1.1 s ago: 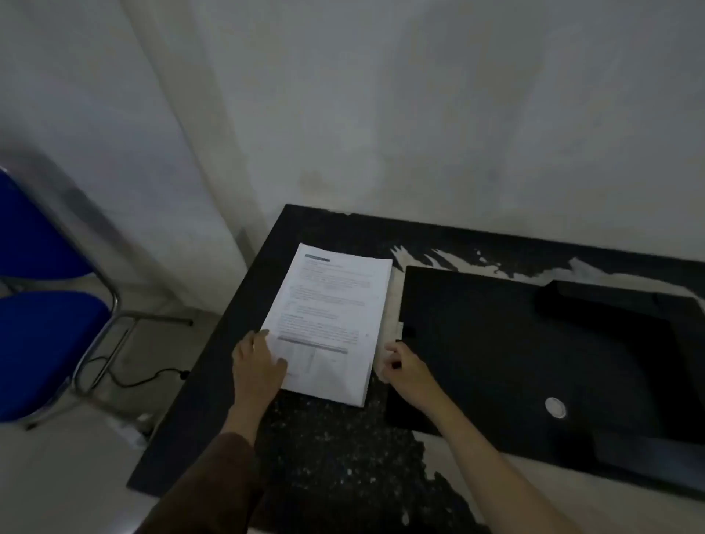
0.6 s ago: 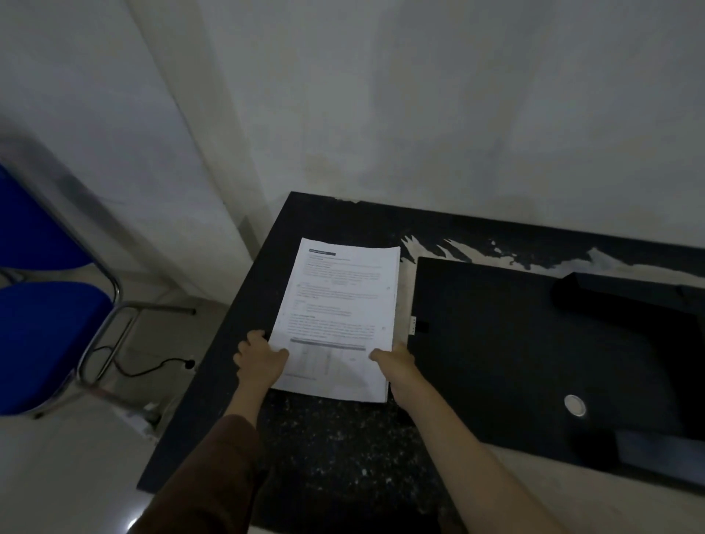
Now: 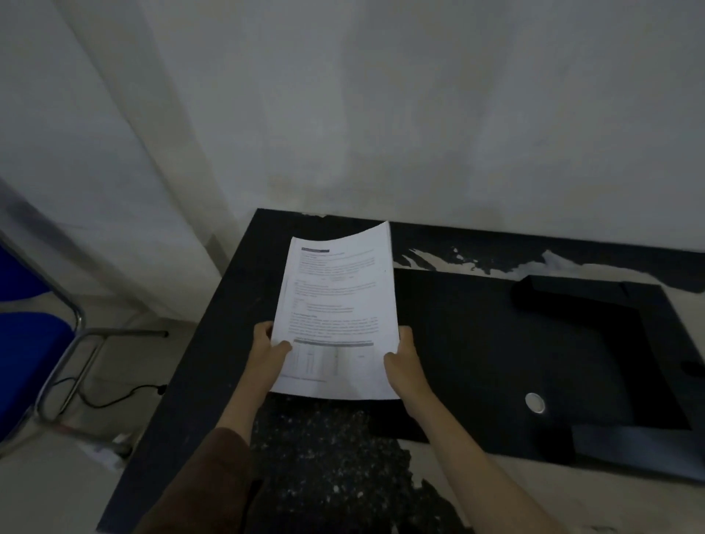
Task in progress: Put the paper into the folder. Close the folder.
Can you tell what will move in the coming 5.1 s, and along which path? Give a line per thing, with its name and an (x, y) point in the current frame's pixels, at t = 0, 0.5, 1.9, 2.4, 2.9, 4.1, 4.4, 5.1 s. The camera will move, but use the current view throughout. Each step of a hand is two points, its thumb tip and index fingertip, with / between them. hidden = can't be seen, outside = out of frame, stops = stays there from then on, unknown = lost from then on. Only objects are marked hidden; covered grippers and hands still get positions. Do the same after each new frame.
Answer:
stack of printed white paper: (337, 313) (453, 336) (481, 348) (501, 354) (512, 368) (583, 367) (614, 368) (612, 361)
left hand: (293, 342)/(283, 321) (393, 365)/(396, 336) (431, 367)/(413, 339) (448, 384)/(439, 350) (454, 375)/(451, 345) (523, 391)/(531, 365) (566, 391)/(584, 385) (434, 382)/(404, 353)
right hand: (395, 355)/(385, 331) (506, 385)/(500, 358) (584, 460)/(581, 419) (594, 466)/(585, 420) (589, 462)/(588, 421) (685, 432)/outside (683, 433)/outside (612, 403)/(605, 374)

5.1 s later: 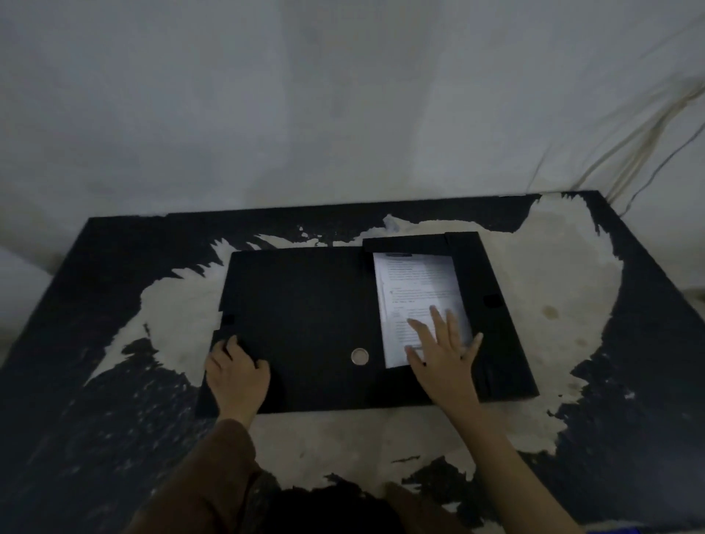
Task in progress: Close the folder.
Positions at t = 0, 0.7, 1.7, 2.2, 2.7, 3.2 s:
black box folder: (363, 325) (329, 333) (437, 306) (437, 315) (430, 314) (352, 310)
left hand: (260, 362)/(231, 340) (202, 335)/(197, 312) (416, 351)/(411, 304) (426, 368)/(419, 321) (412, 368)/(408, 320) (343, 370)/(333, 320)
right hand: (406, 346)/(410, 320) (357, 351)/(365, 324) (506, 308)/(486, 279) (493, 325)/(497, 301) (473, 316)/(481, 292) (401, 309)/(408, 280)

